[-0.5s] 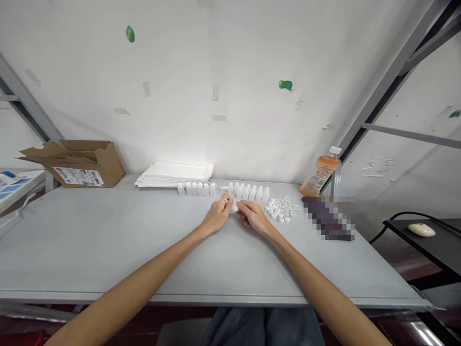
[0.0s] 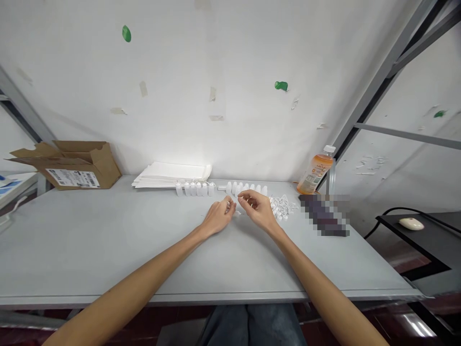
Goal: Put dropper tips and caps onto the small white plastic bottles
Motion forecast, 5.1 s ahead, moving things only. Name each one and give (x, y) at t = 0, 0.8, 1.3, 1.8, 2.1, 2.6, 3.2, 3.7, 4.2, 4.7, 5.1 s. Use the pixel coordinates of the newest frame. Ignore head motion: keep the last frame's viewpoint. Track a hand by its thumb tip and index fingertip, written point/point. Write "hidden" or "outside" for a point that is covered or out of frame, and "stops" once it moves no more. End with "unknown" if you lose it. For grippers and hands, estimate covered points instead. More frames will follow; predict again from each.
right hand: (240, 199)/(239, 200) (235, 207)/(231, 207) (238, 200)/(239, 202) (242, 196)/(242, 193) (241, 198)/(242, 196) (246, 195)/(246, 196) (243, 197)/(242, 198) (243, 198)/(242, 199) (243, 198)/(241, 200) (242, 199)/(240, 202) (240, 202)/(238, 204)

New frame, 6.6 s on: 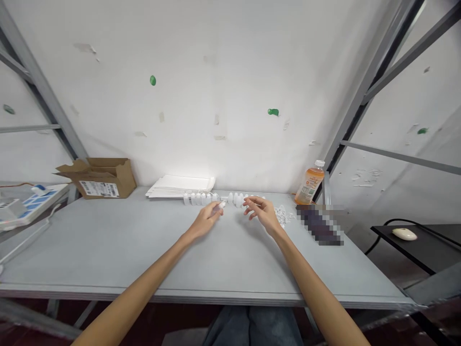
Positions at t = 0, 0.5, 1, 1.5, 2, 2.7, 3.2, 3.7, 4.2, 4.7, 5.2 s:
small white plastic bottle with cap: (220, 206) (172, 202) (176, 199) (174, 199) (176, 199) stops
small white plastic bottle: (231, 198) (231, 198) (231, 198) (231, 198) (231, 198) (230, 198) (233, 207) (232, 210) (237, 213) stops
dropper tip with thin tube: hidden hidden hidden hidden hidden hidden hidden (285, 212) (271, 199) (246, 209) (244, 211)
left hand: (222, 208)/(223, 208) (178, 201)/(175, 200) (181, 202)/(177, 200) (182, 204)/(175, 194) (197, 195)/(195, 187) (228, 196)/(231, 196) (225, 206)/(230, 208) (234, 215)/(237, 214) (241, 213)/(242, 215) (242, 216)/(243, 207) (241, 219)/(242, 211)
right hand: (246, 201)/(244, 203) (246, 200)/(244, 211) (244, 203)/(244, 213) (254, 198)/(253, 207) (278, 198)/(276, 200) (276, 200)/(273, 203) (285, 205)/(283, 205) (286, 211)/(285, 211) (272, 199)/(271, 200) (249, 212)/(246, 211) (249, 214)/(244, 213)

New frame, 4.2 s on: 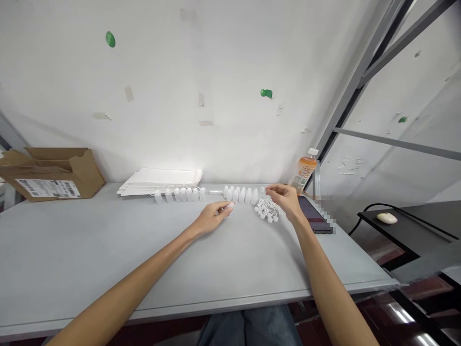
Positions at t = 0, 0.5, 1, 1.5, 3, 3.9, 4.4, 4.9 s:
dropper tip with thin tube: (265, 190) (239, 203) (236, 206) (238, 207) (238, 206) (240, 210) (238, 215) (236, 214)
right hand: (266, 191)/(265, 192) (242, 207)/(238, 206) (241, 208)/(237, 207) (239, 210)/(236, 208) (236, 209)/(235, 206) (238, 206)/(238, 205) (237, 212)/(234, 207) (235, 210)/(232, 207)

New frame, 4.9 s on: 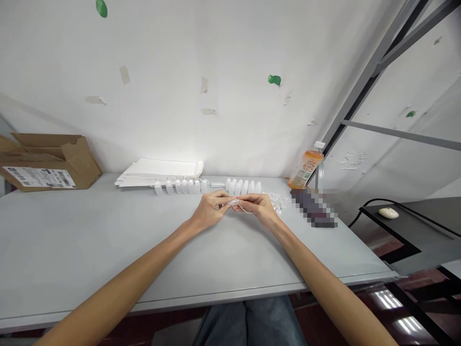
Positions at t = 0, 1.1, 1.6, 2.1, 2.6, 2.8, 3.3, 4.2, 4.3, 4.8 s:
dropper tip with thin tube: (240, 207) (240, 204) (239, 203) (240, 204) (242, 208) (242, 207) (241, 202) (242, 198) (241, 198) (240, 202)

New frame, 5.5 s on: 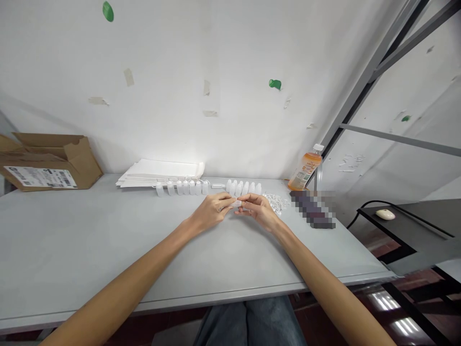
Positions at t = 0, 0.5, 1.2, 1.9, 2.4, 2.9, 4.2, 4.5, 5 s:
small white plastic bottle: (234, 204) (233, 200) (225, 197) (230, 208) (231, 209) (231, 210) stops
dropper tip with thin tube: (239, 204) (239, 196) (230, 196) hidden hidden hidden hidden hidden hidden
small white cap: hidden hidden (265, 205) (240, 203) (237, 205) (237, 207) stops
left hand: (233, 204)/(238, 207) (234, 206)/(237, 199) (230, 197)/(232, 197) (238, 210)/(234, 211) (239, 211)/(236, 214) (241, 211)/(235, 217) (241, 214)/(237, 218) (240, 213)/(236, 218) (239, 215)/(234, 221)
right hand: (242, 203)/(240, 201) (242, 197)/(238, 197) (267, 205)/(269, 208) (244, 199)/(244, 203) (241, 204)/(238, 203) (238, 207)/(236, 208) (239, 210)/(236, 207) (237, 208)/(237, 211) (239, 200)/(246, 218)

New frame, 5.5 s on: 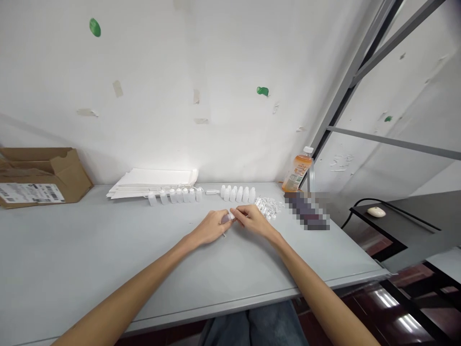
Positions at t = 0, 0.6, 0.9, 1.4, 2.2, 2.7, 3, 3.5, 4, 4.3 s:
small white plastic bottle: (226, 218) (225, 220) (227, 219) (230, 220) (228, 218) (229, 219) (229, 218) (213, 202) (220, 207) (225, 209)
small white cap: (231, 215) (230, 218) (233, 217) (234, 218) (232, 216) (233, 216) (234, 214) (215, 197) (223, 203) (228, 206)
left hand: (235, 219)/(231, 224) (234, 219)/(234, 224) (235, 219)/(229, 225) (236, 222)/(235, 223) (234, 220)/(232, 224) (235, 221)/(233, 225) (238, 220)/(234, 224) (227, 199)/(217, 206) (231, 205)/(224, 212) (232, 207)/(228, 217)
right hand: (231, 209)/(238, 224) (231, 211)/(236, 223) (232, 217)/(233, 217) (233, 210)/(243, 223) (231, 212)/(244, 222) (232, 213)/(240, 222) (235, 205)/(241, 220) (226, 219)/(226, 218) (234, 206)/(234, 210) (239, 202)/(239, 205)

